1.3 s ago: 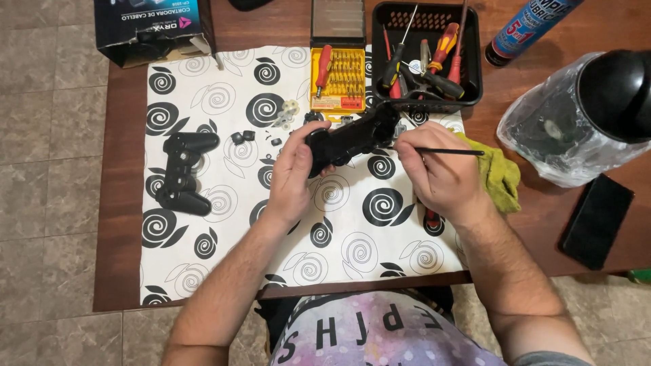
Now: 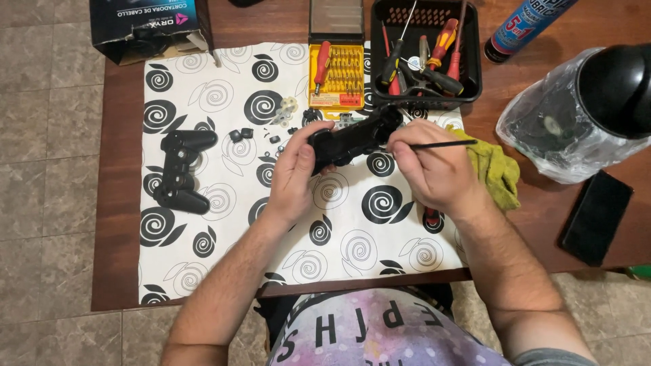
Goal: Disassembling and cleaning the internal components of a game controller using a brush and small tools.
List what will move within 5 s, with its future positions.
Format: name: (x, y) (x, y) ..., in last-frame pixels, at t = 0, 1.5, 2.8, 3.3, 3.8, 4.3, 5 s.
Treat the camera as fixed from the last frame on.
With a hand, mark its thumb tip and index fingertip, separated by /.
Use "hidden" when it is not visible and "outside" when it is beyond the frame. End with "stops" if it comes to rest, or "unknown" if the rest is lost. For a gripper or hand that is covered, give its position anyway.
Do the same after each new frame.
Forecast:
black controller front shell: (353, 138) (351, 139) (352, 156) (352, 156) (352, 156) (352, 148) (350, 146)
thin black brush: (432, 145) (448, 146) (402, 167) (401, 170) (396, 175) (390, 185) (410, 168)
left hand: (304, 144)/(330, 124) (305, 139)/(330, 121) (324, 146)/(348, 137) (322, 144)/(348, 138) (320, 141)/(347, 135) (317, 140)/(339, 132) (348, 165)/(332, 120)
right hand: (397, 141)/(387, 147) (412, 141)/(403, 146) (370, 151)/(361, 155) (369, 148)/(359, 151) (365, 153)/(354, 153) (363, 155)/(354, 156) (381, 147)/(373, 149)

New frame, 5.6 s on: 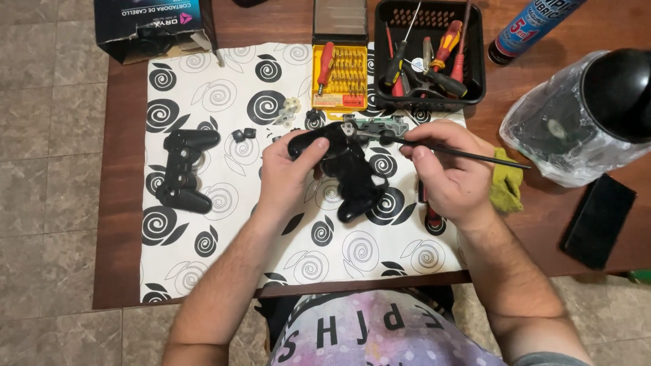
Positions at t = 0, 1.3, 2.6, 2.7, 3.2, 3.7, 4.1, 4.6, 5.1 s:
black controller front shell: (346, 168) (347, 190) (334, 186) (334, 185) (332, 189) stops
thin black brush: (458, 154) (410, 129) (399, 133) (398, 131) (405, 122) (402, 135) (406, 138) (401, 151) (402, 144)
left hand: (326, 144)/(326, 143) (335, 149)/(337, 150) (337, 145)/(334, 148) (338, 145)/(336, 149) (331, 147)/(330, 144) (329, 143)/(337, 135) (331, 145)/(339, 140) (329, 144)/(335, 147) (327, 141)/(328, 143)
right hand: (416, 144)/(409, 139) (383, 129)/(379, 139) (371, 136)/(362, 140) (371, 135)/(364, 144) (371, 130)/(360, 128) (369, 146)/(361, 148) (369, 146)/(363, 148) (367, 149)/(361, 155) (362, 150)/(359, 150)

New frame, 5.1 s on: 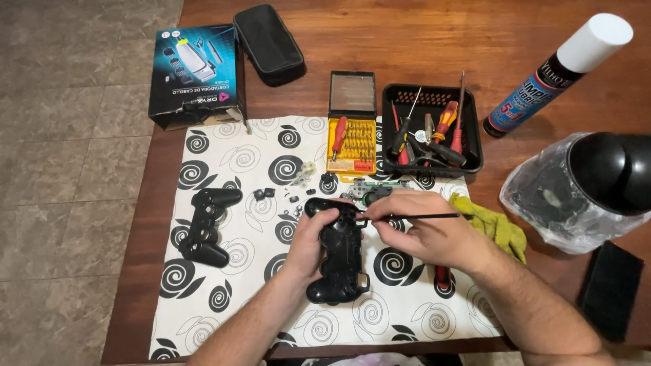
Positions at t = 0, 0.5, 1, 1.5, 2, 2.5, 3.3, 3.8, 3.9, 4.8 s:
black controller front shell: (341, 252) (342, 253) (342, 253) (340, 253) (337, 250) (338, 251) (339, 247) (368, 228) (370, 221) (367, 199)
thin black brush: (409, 217) (409, 215) (411, 214) (409, 221) (424, 212) (408, 225) (385, 227) (419, 201) (424, 196) (427, 182)
left hand: (342, 208)/(342, 209) (340, 213)/(350, 208) (339, 213)/(349, 205) (338, 213)/(348, 203) (334, 212)/(348, 203) (334, 208)/(345, 204) (327, 207)/(332, 200) (361, 243)/(365, 210) (361, 249)/(366, 206) (375, 265)/(353, 203)
right hand: (374, 220)/(371, 220) (376, 220)/(373, 221) (373, 216)/(370, 217) (370, 222)/(366, 223) (376, 211)/(375, 211) (372, 219)/(369, 222) (355, 229)/(356, 199) (381, 198)/(384, 176) (386, 191)/(390, 170) (392, 176)/(388, 158)

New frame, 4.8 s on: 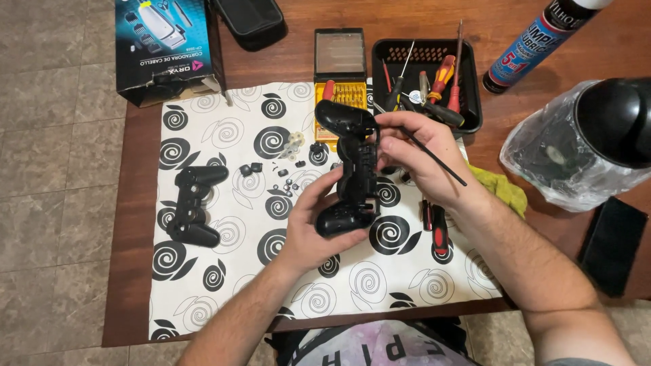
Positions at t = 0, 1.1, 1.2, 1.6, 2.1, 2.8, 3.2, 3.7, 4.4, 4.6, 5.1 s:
black controller front shell: (355, 168) (347, 167) (348, 169) (348, 167) (346, 166) (345, 167) (339, 164) (338, 164) (337, 162) (337, 164) (337, 169)
thin black brush: (420, 144) (454, 162) (453, 167) (450, 158) (446, 158) (447, 175) (440, 184) (414, 200) (446, 163) (449, 161) (432, 192)
left hand: (366, 236)/(340, 172) (363, 227)/(336, 170) (363, 229)/(336, 171) (362, 227)/(335, 171) (363, 226)/(336, 170) (357, 225)/(329, 170) (357, 220)/(325, 165) (358, 221)/(326, 169) (355, 220)/(322, 167) (356, 223)/(324, 167) (351, 216)/(319, 159)
right hand: (382, 141)/(377, 121) (404, 152)/(393, 155) (405, 155)/(393, 161) (404, 153)/(393, 159) (402, 153)/(388, 160) (398, 175)/(389, 179) (393, 182)/(390, 192) (383, 195)/(374, 198) (405, 170)/(396, 174) (408, 168)/(397, 173) (391, 188)/(384, 197)

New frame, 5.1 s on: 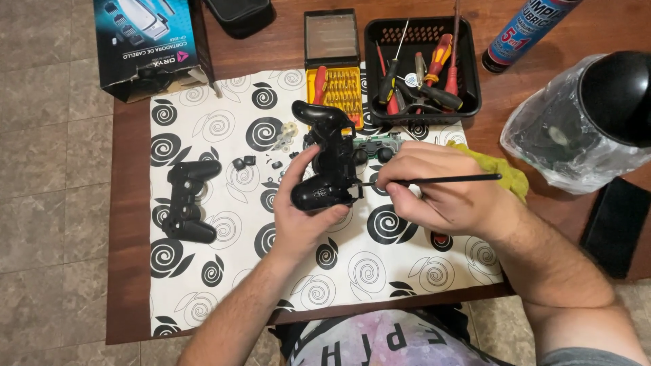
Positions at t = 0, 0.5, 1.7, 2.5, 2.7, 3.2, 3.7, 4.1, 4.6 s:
thin black brush: (427, 181) (406, 194) (407, 204) (401, 205) (406, 204) (414, 205) (408, 203) stops
right hand: (384, 179)/(377, 188) (375, 184)/(368, 190) (372, 187)/(364, 189) (368, 188)/(359, 189) (368, 190)/(360, 193) (374, 191)/(365, 196) (374, 189)/(367, 190) (371, 193)/(363, 197) (374, 189)/(369, 192)

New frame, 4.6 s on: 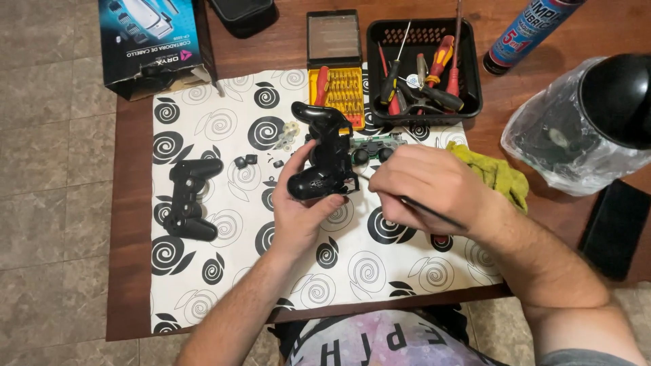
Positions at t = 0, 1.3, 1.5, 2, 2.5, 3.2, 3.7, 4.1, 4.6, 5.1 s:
black controller front shell: (328, 155) (329, 155) (329, 155) (332, 157) (349, 170) (350, 203) (343, 185) (321, 193) (329, 198) (333, 200)
thin black brush: (409, 201) (421, 187) (410, 191) (397, 147) (384, 157) (389, 142) (389, 143) (373, 167) (430, 159) (406, 177)
left hand: (340, 197)/(309, 143) (344, 200)/(311, 146) (342, 197)/(311, 144) (335, 196)/(317, 143) (332, 227)/(341, 177) (332, 188)/(345, 153) (357, 199)/(308, 143) (357, 198)/(316, 151) (359, 203)/(322, 160) (364, 204)/(330, 160)
right hand: (376, 188)/(370, 191) (380, 176)/(373, 182) (375, 179)/(366, 186) (390, 176)/(367, 168) (345, 192)/(369, 167) (363, 153)/(357, 135) (363, 145)/(357, 128) (351, 164)/(347, 149) (377, 155)/(366, 152) (362, 163)/(352, 163)

